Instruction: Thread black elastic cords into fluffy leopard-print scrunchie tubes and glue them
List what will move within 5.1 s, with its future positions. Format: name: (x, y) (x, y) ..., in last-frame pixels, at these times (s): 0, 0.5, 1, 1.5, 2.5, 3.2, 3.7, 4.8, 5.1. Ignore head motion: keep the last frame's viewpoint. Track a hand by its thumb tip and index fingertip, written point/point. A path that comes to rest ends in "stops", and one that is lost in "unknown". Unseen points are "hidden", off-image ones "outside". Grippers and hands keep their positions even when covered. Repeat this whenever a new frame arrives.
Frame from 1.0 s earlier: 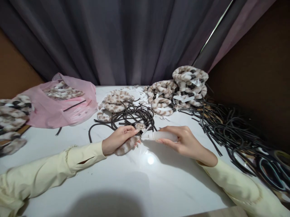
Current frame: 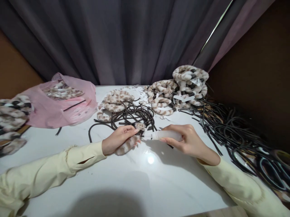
translucent white glue bottle: (166, 136) (165, 135) (163, 135) (164, 135) (162, 135) (163, 135) (163, 135) (164, 135) (175, 127)
right hand: (161, 137)/(163, 136) (160, 137)/(162, 135) (161, 138)/(160, 132) (160, 139)/(158, 132) (160, 139)/(159, 132) (160, 139)/(158, 133) (160, 140)/(158, 133) (160, 138)/(160, 132) (171, 128)/(171, 125)

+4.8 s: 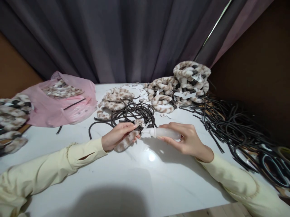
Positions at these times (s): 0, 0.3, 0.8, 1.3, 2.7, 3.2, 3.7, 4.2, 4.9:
fluffy leopard-print band with black cord wrap: (128, 140) (128, 140) (128, 139) (128, 140) (124, 132) (125, 132) (126, 134) stops
translucent white glue bottle: (164, 133) (176, 124) (201, 98) (188, 106) (182, 109) stops
pink thread snips: hidden (174, 134) (174, 134) (174, 134) (151, 129) (150, 128) (149, 128) (147, 131) (145, 129)
left hand: (140, 125)/(139, 133) (140, 125)/(138, 132) (140, 125)/(139, 134) (140, 124)/(139, 133) (132, 113)/(133, 120) (133, 115)/(136, 122) (136, 117)/(137, 125) (138, 118)/(136, 130) (136, 117)/(134, 132)
right hand: (161, 136)/(160, 130) (172, 125)/(172, 122) (200, 99)/(194, 99) (181, 109)/(187, 107) (150, 133)/(154, 135) (150, 133)/(151, 134) (150, 133)/(152, 134) (150, 136)/(150, 138) (146, 133)/(146, 134)

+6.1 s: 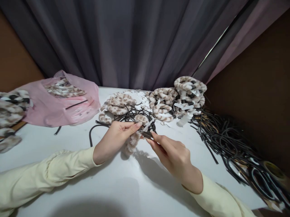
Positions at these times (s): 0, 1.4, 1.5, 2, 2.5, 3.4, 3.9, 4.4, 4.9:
fluffy leopard-print band with black cord wrap: (133, 140) (132, 134) (132, 135) (133, 136) (132, 137) (134, 139) (131, 135) (132, 134) (130, 132)
pink thread snips: (149, 136) (146, 129) (146, 129) (146, 131) (146, 131) (143, 131) (145, 128) (140, 126) (143, 127)
left hand: (142, 123)/(138, 140) (140, 117)/(140, 128) (140, 118)/(140, 129) (141, 119)/(142, 128) (142, 120)/(143, 126) (142, 122)/(144, 126) (140, 115)/(143, 119) (140, 116)/(136, 118) (141, 113)/(140, 121)
right hand: (151, 142)/(151, 139) (147, 133)/(148, 138) (147, 134)/(148, 138) (146, 134)/(148, 138) (147, 134)/(148, 135) (148, 134)/(144, 129) (147, 133)/(146, 134) (143, 131)/(141, 128) (144, 132)/(145, 132)

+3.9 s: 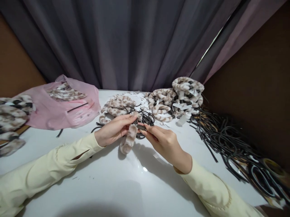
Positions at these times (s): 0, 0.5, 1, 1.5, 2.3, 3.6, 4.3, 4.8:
left hand: (139, 116)/(141, 120) (138, 117)/(135, 119) (139, 114)/(139, 121) (140, 117)/(142, 121) (138, 117)/(139, 123) (138, 117)/(137, 125) (138, 119)/(139, 125) (139, 118)/(141, 121)
right hand: (145, 133)/(144, 134) (142, 132)/(140, 128) (143, 132)/(144, 132) (144, 134)/(147, 139) (147, 133)/(148, 135) (139, 135)/(139, 130) (141, 131)/(147, 139) (144, 129)/(147, 136)

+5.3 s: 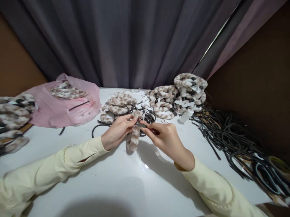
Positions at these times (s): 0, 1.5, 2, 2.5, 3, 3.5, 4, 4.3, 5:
pink thread snips: (143, 125) (147, 125) (147, 125) (144, 125) (148, 123) (166, 129) (183, 146) (183, 147) (182, 150)
left hand: (141, 117)/(142, 120) (142, 115)/(143, 121) (141, 115)/(143, 120) (142, 118)/(137, 122) (140, 114)/(142, 116) (142, 118)/(140, 122) (143, 143)/(143, 139) (142, 145)/(146, 142) (129, 121)/(131, 118)
right hand: (144, 129)/(148, 136) (147, 127)/(151, 136) (147, 129)/(151, 135) (144, 128)/(147, 136) (148, 126)/(151, 132) (163, 130)/(171, 136) (178, 144)/(179, 141) (154, 148)/(147, 139) (147, 143)/(144, 139)

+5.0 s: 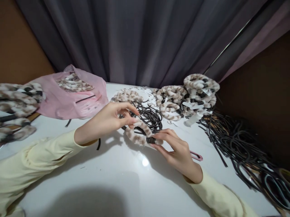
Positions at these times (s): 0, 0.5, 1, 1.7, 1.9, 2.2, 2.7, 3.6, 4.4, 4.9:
fluffy leopard-print band with black cord wrap: (138, 131) (145, 132) (145, 133) (141, 144) (137, 149) (133, 154) (131, 159) (130, 162) (46, 109) outside
left hand: (139, 119)/(140, 116) (142, 141)/(146, 147) (144, 149)/(143, 151) (144, 144)/(138, 151) (142, 143)/(138, 148) (141, 141)/(140, 149) (138, 142)/(137, 149) (142, 143)/(136, 150) (57, 100)/(63, 105) unknown
right hand: (154, 143)/(152, 139) (166, 143)/(159, 138) (165, 145)/(158, 143) (153, 149)/(151, 140) (152, 149)/(149, 141) (152, 151)/(148, 143) (149, 148)/(145, 144) (147, 150)/(143, 150) (153, 133)/(149, 129) (156, 130)/(153, 126)

